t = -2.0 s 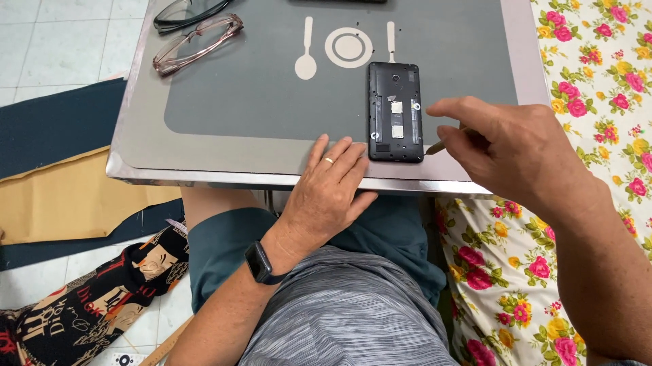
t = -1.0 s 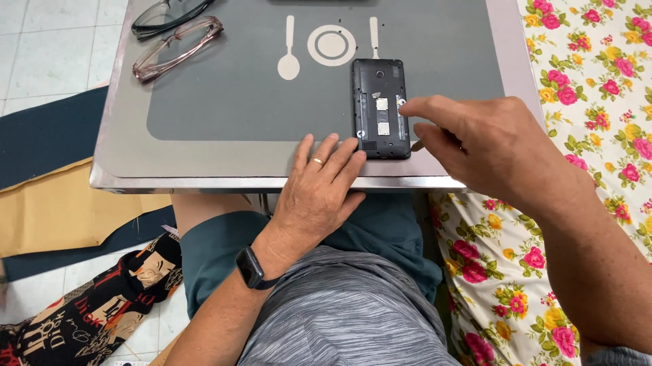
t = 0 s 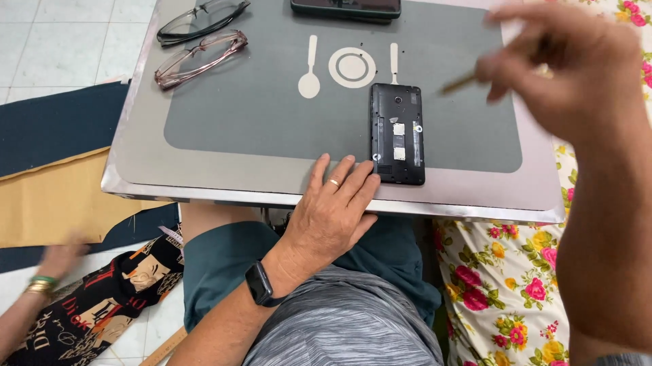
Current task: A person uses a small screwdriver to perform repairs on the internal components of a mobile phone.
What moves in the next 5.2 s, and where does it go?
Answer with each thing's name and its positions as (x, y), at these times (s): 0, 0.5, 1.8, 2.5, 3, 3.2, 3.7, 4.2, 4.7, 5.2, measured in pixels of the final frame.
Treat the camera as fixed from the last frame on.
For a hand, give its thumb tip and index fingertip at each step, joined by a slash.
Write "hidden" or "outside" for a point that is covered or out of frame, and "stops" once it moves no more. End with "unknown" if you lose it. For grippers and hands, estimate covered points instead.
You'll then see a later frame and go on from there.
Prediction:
small gold precision screwdriver: (479, 75) outside (403, 26) (429, 94) (424, 100) (425, 100) (424, 101) (423, 98) (414, 89) (396, 89)
right hand: (481, 58)/(487, 41) outside (405, 20)/outside (434, 94)/(436, 61) (428, 97)/(431, 66) (428, 97)/(431, 67) (425, 97)/(428, 67) (425, 92)/(428, 66) (418, 86)/(406, 58) (386, 88)/(379, 70)

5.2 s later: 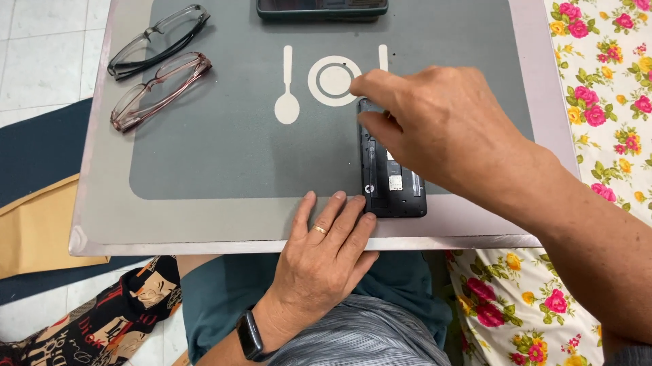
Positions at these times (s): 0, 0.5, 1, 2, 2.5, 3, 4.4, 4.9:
small gold precision screwdriver: (386, 115) (382, 107) (378, 114) stops
left hand: (378, 245)/(371, 218) (370, 252)/(375, 223) (363, 242)/(375, 197) stops
right hand: (374, 113)/(364, 94) (380, 108)/(344, 76) (375, 99)/(352, 80) (374, 92)/(352, 63) (378, 109)/(344, 86) (368, 99)/(351, 87) (374, 106)/(331, 81) (363, 101)/(340, 73)

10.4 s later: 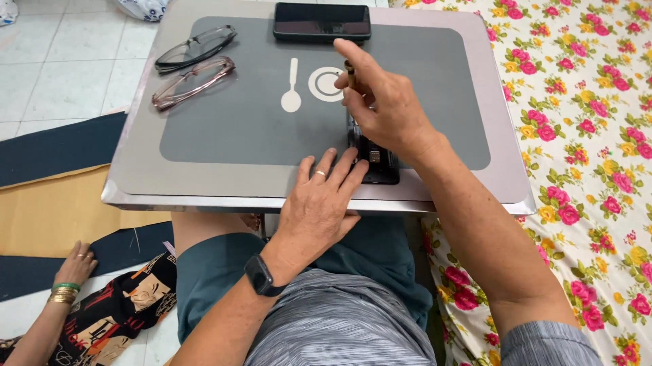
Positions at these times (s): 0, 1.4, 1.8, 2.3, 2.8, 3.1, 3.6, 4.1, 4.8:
small gold precision screwdriver: (352, 83) (365, 90) (365, 90) (361, 87) stops
left hand: (350, 210)/(363, 162) (382, 203)/(378, 157) (368, 217)/(377, 165) (368, 217)/(376, 165) (368, 219)/(377, 165) (372, 232)/(384, 167) (376, 237)/(382, 164) (370, 228)/(381, 166) (373, 216)/(383, 172)
right hand: (353, 89)/(339, 49) (356, 88)/(355, 79) (364, 84)/(360, 79) (357, 81)/(355, 78) (359, 85)/(338, 66) stops

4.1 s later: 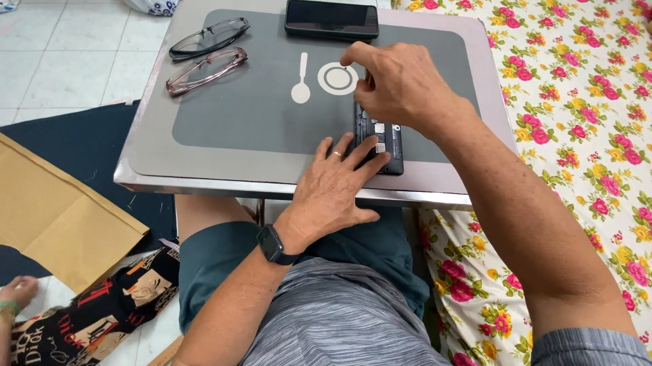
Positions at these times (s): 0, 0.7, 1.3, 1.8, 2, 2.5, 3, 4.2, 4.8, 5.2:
small gold precision screwdriver: (367, 82) (369, 82) (373, 85) (369, 84) (367, 97) (366, 97) (369, 86) (369, 84) (371, 86) (365, 88)
left hand: (374, 216)/(387, 156) (377, 205)/(389, 162) (377, 204)/(389, 162) (376, 205)/(390, 163) (375, 205)/(390, 162) (376, 205)/(390, 162) (377, 204)/(390, 162) (377, 206)/(390, 162) (377, 205)/(391, 162) (394, 197)/(403, 150)
right hand: (367, 79)/(348, 63) (363, 78)/(352, 61) (363, 79)/(357, 59) (369, 97)/(345, 44) (380, 81)/(364, 69) (369, 71)/(366, 73) (369, 77)/(356, 63) (361, 71)/(353, 69) (369, 71)/(358, 63) (366, 74)/(352, 63)

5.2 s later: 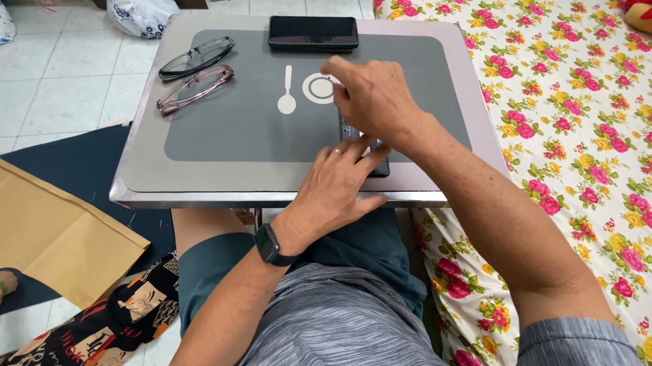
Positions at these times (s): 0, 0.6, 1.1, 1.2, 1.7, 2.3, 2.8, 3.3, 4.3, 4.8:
small gold precision screwdriver: (345, 96) (356, 91) (355, 95) (355, 95) (355, 90) stops
left hand: (380, 198)/(385, 153) (371, 208)/(379, 166) (372, 208)/(380, 165) (372, 208)/(380, 165) (373, 208)/(380, 166) (372, 228)/(386, 164) (361, 220)/(385, 162) (352, 191)/(383, 161) (361, 223)/(392, 168) (358, 217)/(389, 168)

